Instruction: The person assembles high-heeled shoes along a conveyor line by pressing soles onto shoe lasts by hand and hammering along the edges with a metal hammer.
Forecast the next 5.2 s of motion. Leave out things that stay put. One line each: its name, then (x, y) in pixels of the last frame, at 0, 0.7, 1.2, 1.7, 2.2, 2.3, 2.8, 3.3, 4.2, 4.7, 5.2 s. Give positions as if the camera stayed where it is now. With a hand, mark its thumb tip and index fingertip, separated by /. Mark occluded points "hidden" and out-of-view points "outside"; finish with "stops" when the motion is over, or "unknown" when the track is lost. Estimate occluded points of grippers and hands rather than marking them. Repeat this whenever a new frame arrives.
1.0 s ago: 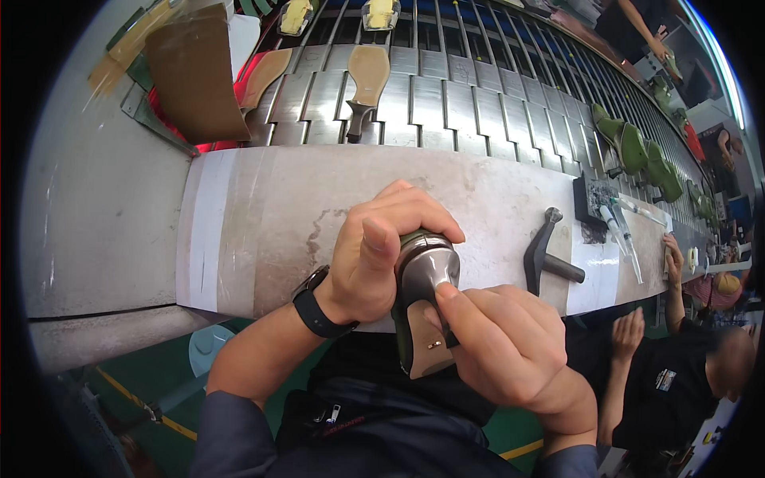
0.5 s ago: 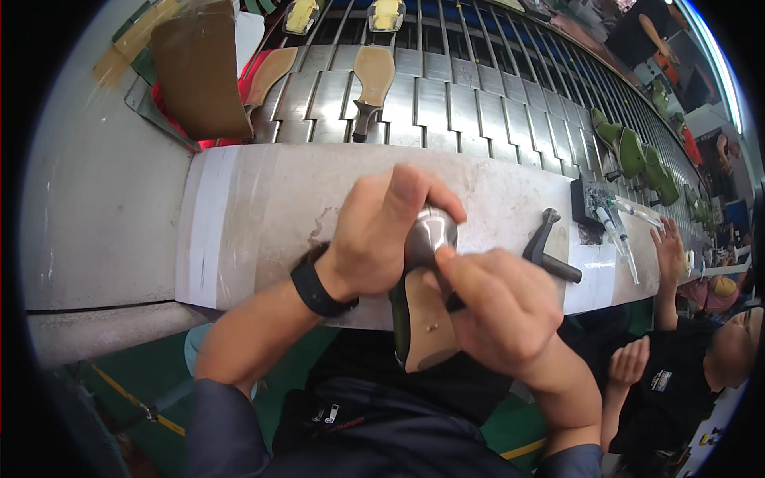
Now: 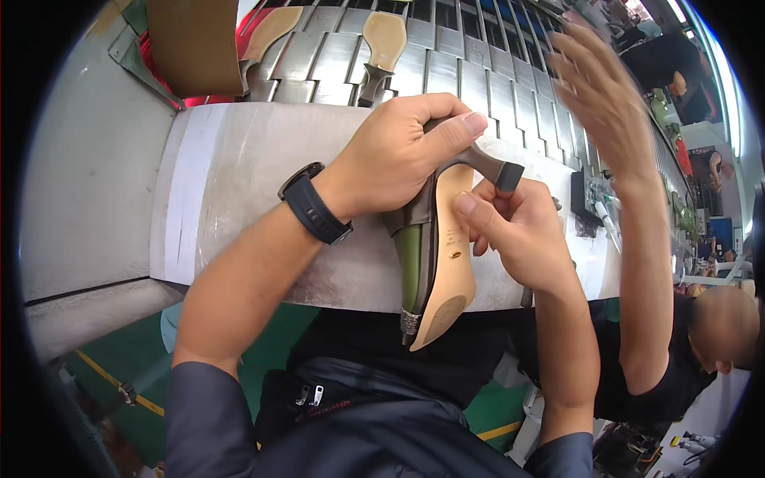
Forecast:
green high-heeled shoe on last with tan sole and metallic heel: (435, 227) (427, 236) (423, 235) (406, 232) (392, 235) (392, 236) (395, 226) (393, 237) (409, 231) (412, 239) (401, 236)
metal cobbler's hammer with dark handle: (528, 281) (528, 281) (528, 281) (528, 281) (528, 281) (528, 281) (528, 281) (528, 281) (513, 262) (522, 283) (552, 213)
left hand: (476, 120)/(474, 139) (480, 128)/(476, 144) (461, 119)/(459, 136) (415, 161)/(411, 119) (357, 291)/(330, 256) (360, 283)/(342, 250) (374, 268)/(362, 190) (382, 261)/(389, 172) (425, 256)/(451, 158) (421, 270)/(471, 173) (417, 273)/(462, 178)
right hand: (454, 194)/(461, 210) (422, 188)/(435, 185) (405, 221)/(443, 183) (388, 199)/(430, 164) (410, 257)/(419, 188) (406, 257)/(418, 189) (413, 257)/(417, 196) (435, 255)/(438, 183) (517, 256)/(513, 227) (491, 268)/(499, 238) (518, 201)/(516, 182)

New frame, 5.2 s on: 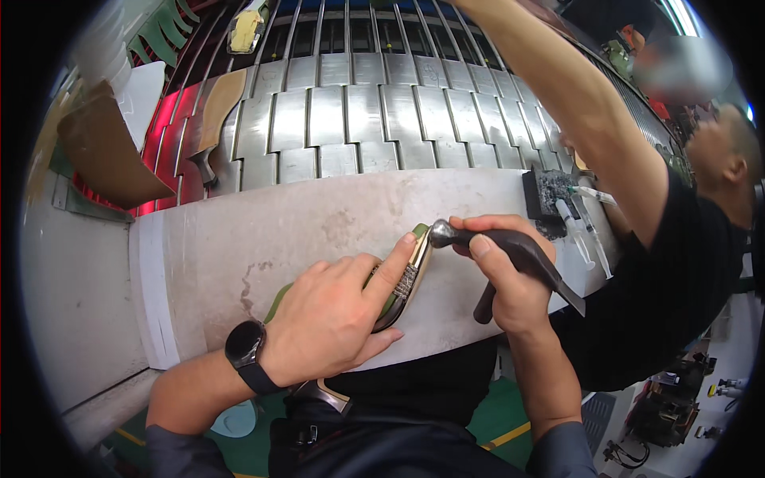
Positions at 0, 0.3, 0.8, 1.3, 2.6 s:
green high-heeled shoe on last with tan sole and metallic heel: (359, 305) (361, 310) (341, 320) (340, 320) (321, 317)
metal cobbler's hammer with dark handle: (508, 251) (482, 332) (433, 394) (369, 421) (477, 282)
left hand: (387, 332)/(407, 233) (387, 333)/(407, 232) (360, 322)/(361, 238) (354, 318)/(351, 270) (376, 357)/(356, 189)
right hand: (472, 241)/(467, 220) (433, 328)/(437, 297) (394, 374)/(410, 350) (336, 402)/(334, 378) (434, 264)/(431, 250)

